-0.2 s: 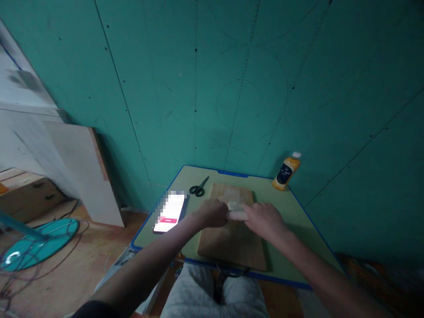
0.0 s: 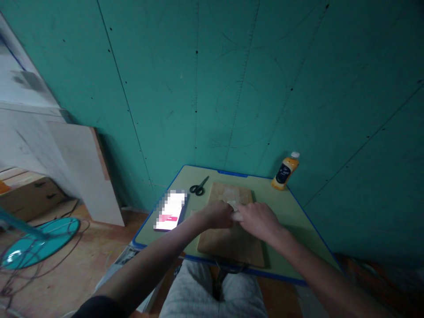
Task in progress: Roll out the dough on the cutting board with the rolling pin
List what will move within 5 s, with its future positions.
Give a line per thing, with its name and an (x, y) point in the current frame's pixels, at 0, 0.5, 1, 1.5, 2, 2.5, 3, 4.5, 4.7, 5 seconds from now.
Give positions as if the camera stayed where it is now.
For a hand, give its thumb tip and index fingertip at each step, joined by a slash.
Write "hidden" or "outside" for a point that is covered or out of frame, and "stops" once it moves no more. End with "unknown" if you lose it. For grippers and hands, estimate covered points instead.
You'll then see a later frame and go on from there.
wooden rolling pin: (235, 216) (239, 218) (243, 210) (241, 214) (235, 217) (240, 218) (238, 211) (232, 206) (234, 204) (234, 203)
left hand: (230, 221)/(228, 218) (228, 220)/(227, 219) (235, 217)/(231, 217) (241, 231)/(230, 225) (237, 216)/(238, 215) (235, 230)/(224, 229) (227, 206)/(227, 206) (225, 207)/(223, 207) unknown
right hand: (242, 219)/(237, 211) (245, 227)/(247, 228) (253, 210)/(249, 209) (247, 213)/(245, 210) (243, 235)/(249, 235) (256, 213)/(252, 213) (240, 221)/(239, 218) (235, 209)/(234, 210) (235, 207)/(237, 207) (245, 218)/(247, 219)

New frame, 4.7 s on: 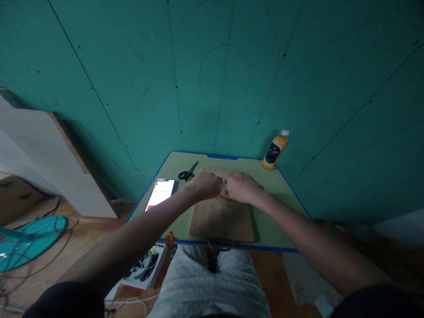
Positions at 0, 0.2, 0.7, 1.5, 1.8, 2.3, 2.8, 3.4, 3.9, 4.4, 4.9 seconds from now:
wooden rolling pin: (224, 186) (223, 185) (219, 186) (245, 190) (228, 185) (221, 174) (216, 181) (224, 178) (230, 181) (229, 185) (227, 184)
right hand: (225, 190)/(227, 189) (235, 199)/(238, 200) (232, 185)/(233, 186) (226, 189)/(228, 189) (243, 190)/(249, 188) (245, 171)/(242, 154) (235, 185)/(233, 181) (239, 184)/(238, 183) (246, 187)/(247, 188) (240, 175)/(244, 184) (238, 176)/(236, 176)

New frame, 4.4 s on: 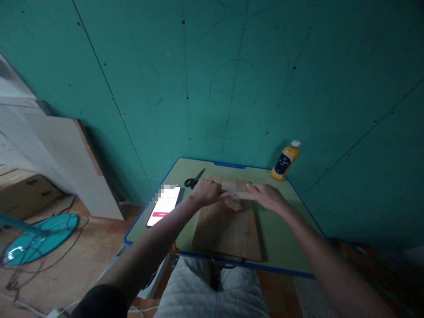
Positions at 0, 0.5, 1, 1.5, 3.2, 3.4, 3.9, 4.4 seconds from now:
left hand: (229, 192)/(216, 193) (223, 184)/(219, 183) (224, 181)/(220, 177) (225, 194)/(220, 191) (223, 181)/(221, 172) (223, 175)/(219, 172) (225, 178)/(219, 179) (225, 179)/(218, 175)
right hand: (247, 185)/(251, 194) (245, 186)/(243, 185) (244, 186)/(244, 184) (242, 198)/(243, 192) (235, 185)/(239, 182) (238, 175)/(241, 174) (238, 178)/(240, 182) (241, 183)/(243, 180)

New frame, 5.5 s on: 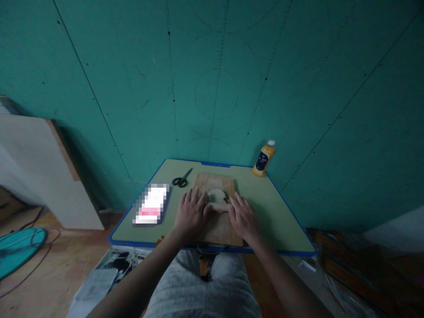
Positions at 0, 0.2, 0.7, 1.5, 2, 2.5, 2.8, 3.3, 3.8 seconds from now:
wooden rolling pin: (217, 208) (216, 210) (218, 200) (218, 197) (218, 205) (218, 210) (218, 202) (218, 192) (218, 192)
piece of pale dough: (217, 200) (216, 200) (218, 203) (217, 206) (217, 200) (217, 201) (218, 204) (217, 206) (218, 209)
left hand: (209, 207)/(206, 194) (209, 211)/(206, 197) (214, 190)/(209, 180) (215, 180)/(206, 174) (211, 204)/(209, 197) (209, 217)/(210, 200) (214, 198)/(211, 187) (213, 175)/(208, 176) (204, 175)/(209, 170)
right hand: (230, 206)/(229, 197) (230, 209)/(229, 199) (228, 193)/(228, 190) (230, 188)/(231, 181) (230, 202)/(230, 194) (229, 218)/(230, 201) (228, 197)/(228, 192) (231, 177)/(231, 179) (236, 176)/(230, 172)

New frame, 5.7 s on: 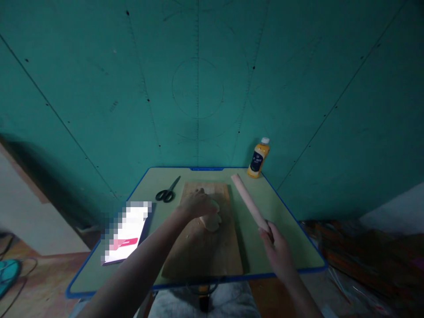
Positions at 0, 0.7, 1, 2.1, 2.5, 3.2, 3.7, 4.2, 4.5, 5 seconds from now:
piece of pale dough: hidden (209, 216) (210, 214) (213, 210) (211, 228) (208, 206) (207, 200) (208, 207) stops

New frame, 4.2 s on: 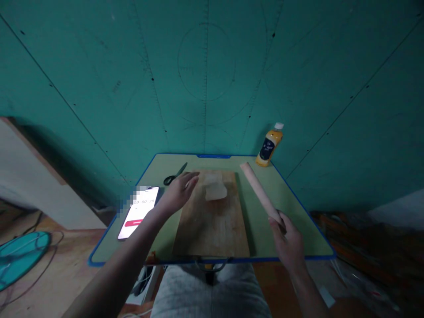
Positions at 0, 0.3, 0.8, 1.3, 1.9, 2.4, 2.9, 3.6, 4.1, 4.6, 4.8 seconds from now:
piece of pale dough: (215, 191) (215, 191) (215, 191) (215, 191) (222, 208) (211, 190) stops
left hand: (198, 179)/(201, 176) (211, 233)/(201, 203) (230, 247)/(213, 211) (236, 261)/(224, 225) (225, 226)/(213, 195) (213, 189)/(212, 181) (206, 243)/(205, 219) (220, 264)/(229, 234) (205, 255)/(207, 227) (219, 252)/(226, 245) (220, 253)/(224, 253)

